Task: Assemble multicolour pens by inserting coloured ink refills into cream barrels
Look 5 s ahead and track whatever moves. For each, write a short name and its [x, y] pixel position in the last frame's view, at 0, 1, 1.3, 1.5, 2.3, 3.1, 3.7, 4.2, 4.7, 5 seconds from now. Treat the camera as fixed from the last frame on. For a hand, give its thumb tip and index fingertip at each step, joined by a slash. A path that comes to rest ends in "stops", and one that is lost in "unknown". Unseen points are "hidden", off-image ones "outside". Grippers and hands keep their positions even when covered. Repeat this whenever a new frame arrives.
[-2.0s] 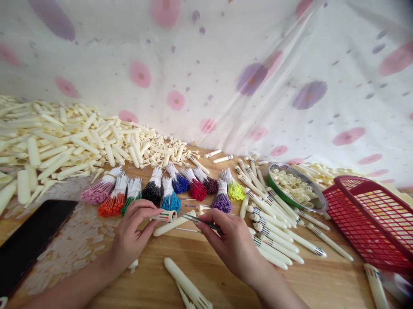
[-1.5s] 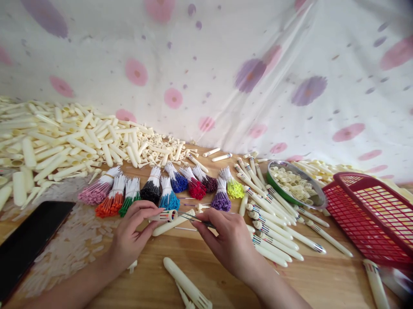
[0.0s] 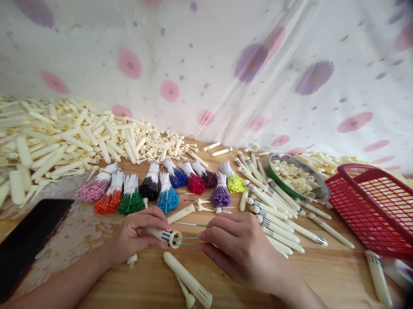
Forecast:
cream slotted pen barrel: [165, 235] [169, 239] [169, 238] [165, 237] [164, 225] [160, 220] [159, 215] stops
teal tweezers: [196, 241] [194, 241] [190, 241] [191, 239] [181, 227] [185, 226] [193, 202] [195, 238] stops
left hand: [162, 242]/[169, 230] [165, 244]/[178, 233] [163, 243]/[177, 234] [162, 238]/[171, 230] [168, 231]/[170, 224] [163, 223]/[164, 217] [161, 218]/[160, 212] stops
right hand: [204, 241]/[206, 249] [200, 237]/[204, 248] [200, 239]/[200, 245] [202, 239]/[202, 240] [188, 233]/[185, 234] [191, 226]/[189, 224] [194, 206]/[194, 208] [214, 194]/[218, 198] [230, 192]/[223, 192] [234, 194]/[231, 197]

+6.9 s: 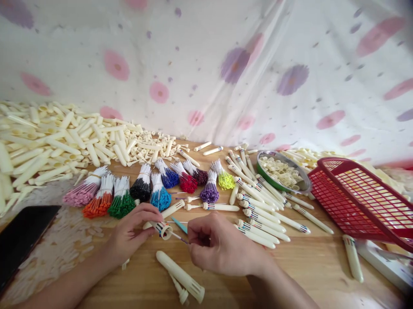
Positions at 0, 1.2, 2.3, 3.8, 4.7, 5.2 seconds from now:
cream slotted pen barrel: [161, 228] [159, 224] [148, 211] [156, 221] [162, 229] [158, 229]
teal tweezers: [184, 229] [184, 229] [176, 223] [175, 223] [174, 226] [168, 227]
purple-tipped ink refill: [180, 238] [169, 222] hidden hidden hidden hidden
left hand: [153, 224]/[161, 222] [160, 229]/[163, 219] [146, 213]/[144, 211] [153, 223]/[159, 217] [154, 231]/[166, 221] [156, 233]/[162, 224]
right hand: [193, 253]/[201, 255] [172, 225]/[165, 225] [177, 247]/[182, 238] [191, 219]/[188, 225] [194, 222]/[188, 230] [194, 223]/[187, 229]

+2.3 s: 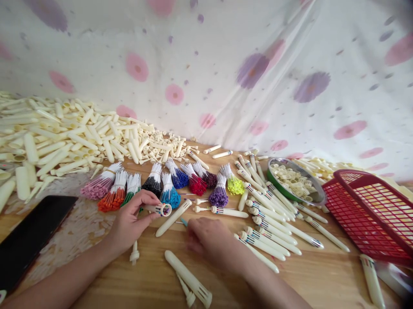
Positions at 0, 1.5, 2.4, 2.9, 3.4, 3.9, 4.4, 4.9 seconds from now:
cream slotted pen barrel: [160, 209] [167, 220] [172, 229] [169, 228] [166, 226] [170, 222] [170, 223] [171, 226]
teal tweezers: [187, 224] [197, 224] [199, 227] [198, 227] [203, 225] [207, 227] stops
yellow-tipped ink refill: hidden hidden hidden hidden hidden [232, 180] [231, 182] [205, 237]
left hand: [158, 211]/[156, 209] [164, 221]/[170, 216] [165, 229]/[176, 221] [167, 232]/[173, 223] [166, 227]/[166, 223] [165, 225]/[169, 218] [164, 227]/[169, 221] [164, 223]/[171, 221]
right hand: [185, 248]/[190, 239] [204, 222]/[201, 227] [208, 225]/[201, 232] [208, 225]/[201, 231] [209, 229]/[208, 226] [235, 182]/[238, 187] [236, 190]/[238, 198] [227, 243]/[242, 253]

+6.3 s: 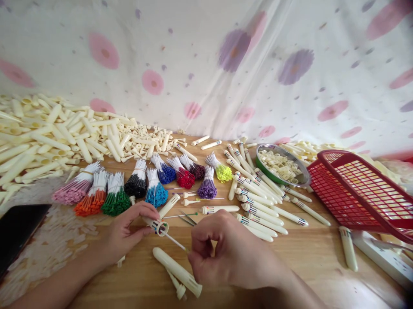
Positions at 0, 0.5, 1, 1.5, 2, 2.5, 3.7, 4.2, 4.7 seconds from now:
cream slotted pen barrel: [156, 226] [155, 229] [160, 228] [158, 228] [157, 229] [155, 219] [156, 226] [153, 220] [154, 211]
teal tweezers: [190, 221] [190, 221] [190, 221] [190, 221] hidden hidden hidden [190, 218] [194, 201]
yellow-tipped ink refill: [180, 245] [175, 237] [180, 241] [180, 239] [176, 234] [171, 218] [167, 224] [171, 220] [169, 206]
left hand: [150, 224]/[155, 221] [154, 227]/[156, 224] [158, 228]/[159, 224] [157, 229]/[157, 224] [154, 228]/[157, 223] [152, 226]/[158, 214] [154, 232]/[161, 219] [152, 225]/[155, 215] [150, 219]/[156, 207]
right hand: [195, 262]/[209, 266] [184, 259]/[202, 256] [190, 265]/[204, 262] [187, 261]/[205, 258] [179, 250]/[194, 250] [175, 215]/[185, 223] [170, 225]/[173, 228] [201, 223]/[201, 222] [201, 210]/[194, 204]

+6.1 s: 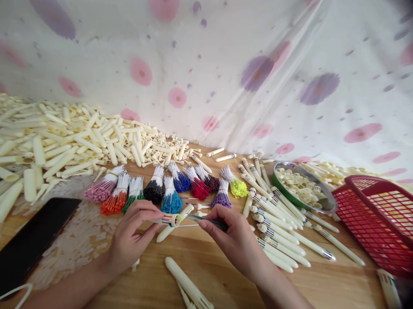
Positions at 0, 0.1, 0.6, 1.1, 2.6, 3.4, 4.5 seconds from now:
cream slotted pen barrel: [165, 220] [165, 218] [168, 220] [171, 221] [175, 236] [173, 242] [174, 248]
teal tweezers: [206, 221] [205, 220] [203, 222] [200, 224] [207, 227] [201, 236] [201, 245]
left hand: [157, 218]/[163, 217] [157, 217]/[162, 217] [160, 218]/[165, 218] [162, 223]/[172, 214] [167, 232]/[181, 229] [165, 236]/[182, 235] [164, 240]/[178, 239]
right hand: [199, 220]/[208, 230] [198, 221]/[207, 230] [197, 222]/[204, 230] [199, 223]/[207, 234] [211, 227]/[215, 234] [207, 236]/[208, 242] [208, 245]/[208, 244]

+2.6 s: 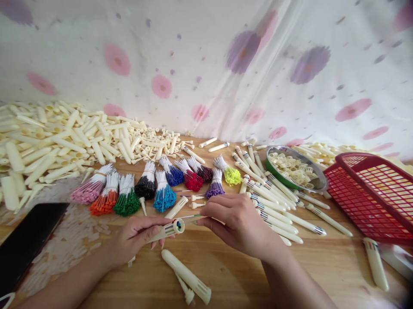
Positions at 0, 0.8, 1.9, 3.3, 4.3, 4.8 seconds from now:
cream slotted pen barrel: [168, 230] [166, 237] [166, 243] [164, 241] [156, 257] [157, 254]
teal tweezers: [197, 219] [192, 229] [191, 237] [188, 235] [179, 247] [180, 247]
left hand: [159, 227]/[174, 223] [157, 231]/[174, 228] [155, 236]/[169, 233] [158, 233]/[170, 234] [171, 236]/[177, 245] [170, 233]/[177, 240]
right hand: [200, 219]/[206, 225] [197, 227]/[199, 233] [197, 236]/[199, 235] [193, 235]/[197, 235] [188, 246]/[191, 249] [184, 246]/[192, 250]

